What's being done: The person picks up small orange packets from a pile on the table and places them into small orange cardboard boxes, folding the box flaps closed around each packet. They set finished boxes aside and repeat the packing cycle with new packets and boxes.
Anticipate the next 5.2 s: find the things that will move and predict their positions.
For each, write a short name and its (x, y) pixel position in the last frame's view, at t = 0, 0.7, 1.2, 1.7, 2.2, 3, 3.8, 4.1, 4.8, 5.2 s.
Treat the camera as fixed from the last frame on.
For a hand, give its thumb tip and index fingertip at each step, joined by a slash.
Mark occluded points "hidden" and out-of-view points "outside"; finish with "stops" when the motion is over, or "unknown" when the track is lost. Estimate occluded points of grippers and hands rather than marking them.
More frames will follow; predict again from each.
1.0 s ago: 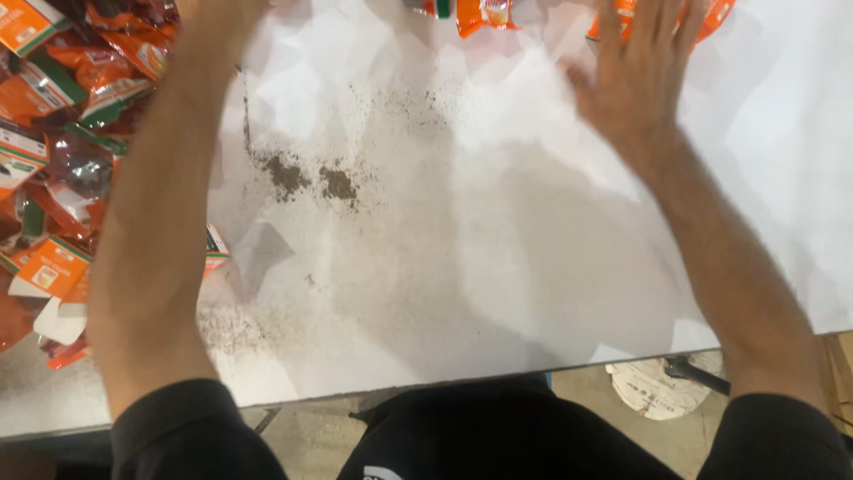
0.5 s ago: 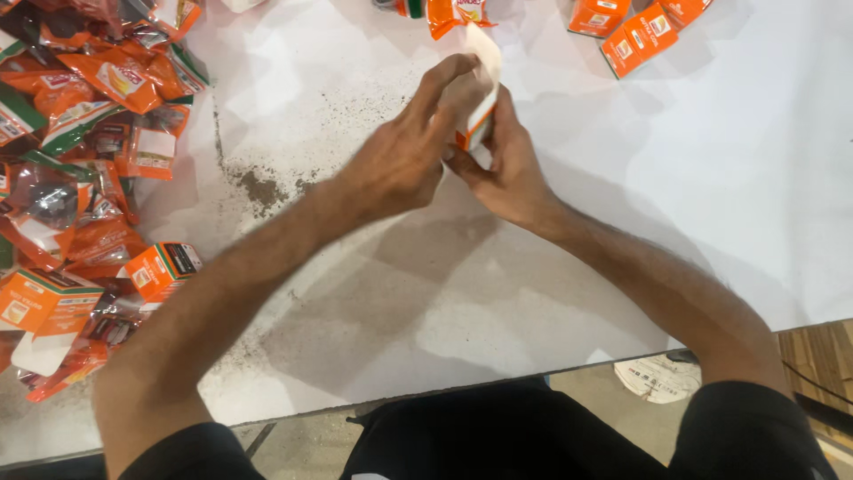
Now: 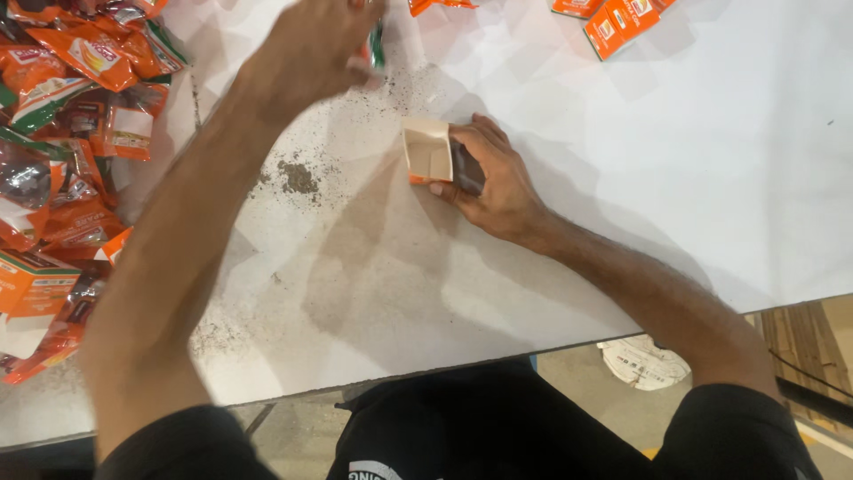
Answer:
small orange cardboard box: (431, 157) (401, 190) (396, 183) (397, 184) (401, 188) (498, 48) hidden hidden hidden hidden
small orange and green packet: (390, 73) (405, 186) (388, 175) hidden hidden hidden hidden hidden hidden hidden
small orange cardboard box: hidden hidden hidden hidden hidden hidden (417, 161) (415, 168) (403, 170) (396, 168)
small orange packet: (440, 4) hidden hidden hidden hidden hidden hidden (401, 72) (408, 168) (404, 166)
right hand: (429, 191)/(444, 138) (412, 221)/(412, 167) (410, 219)/(407, 179) (409, 213)/(415, 194) (417, 211)/(429, 180) (439, 142)/(459, 86) (415, 187)/(427, 134) (416, 201)/(414, 143) (406, 209)/(410, 151) (406, 203)/(422, 142)

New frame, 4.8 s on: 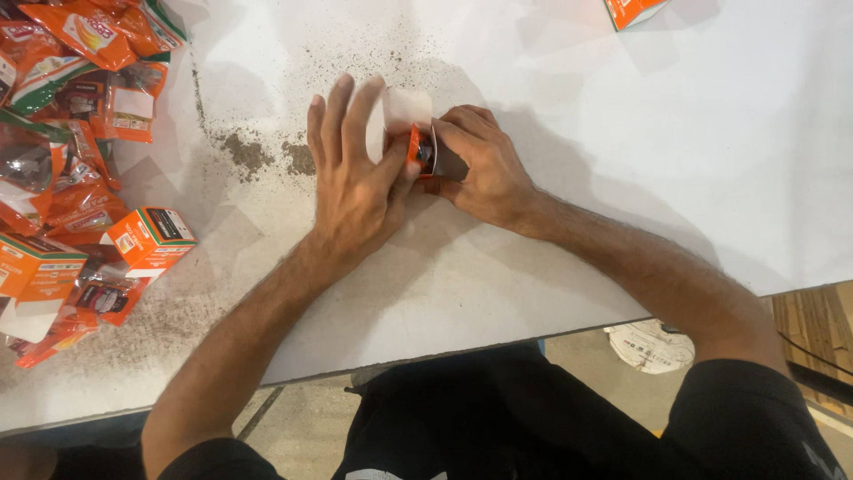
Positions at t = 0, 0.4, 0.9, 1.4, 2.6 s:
small orange cardboard box: (413, 149) (406, 148) (410, 152) (416, 156) outside
left hand: (412, 164)/(400, 148) (393, 135)/(381, 123) (393, 142)/(397, 133) (419, 183)/(415, 157) (390, 26)/(387, 5)
right hand: (416, 190)/(420, 130) (416, 184)/(433, 119) (419, 184)/(417, 147) (425, 175)/(445, 144) (424, 158)/(458, 66)

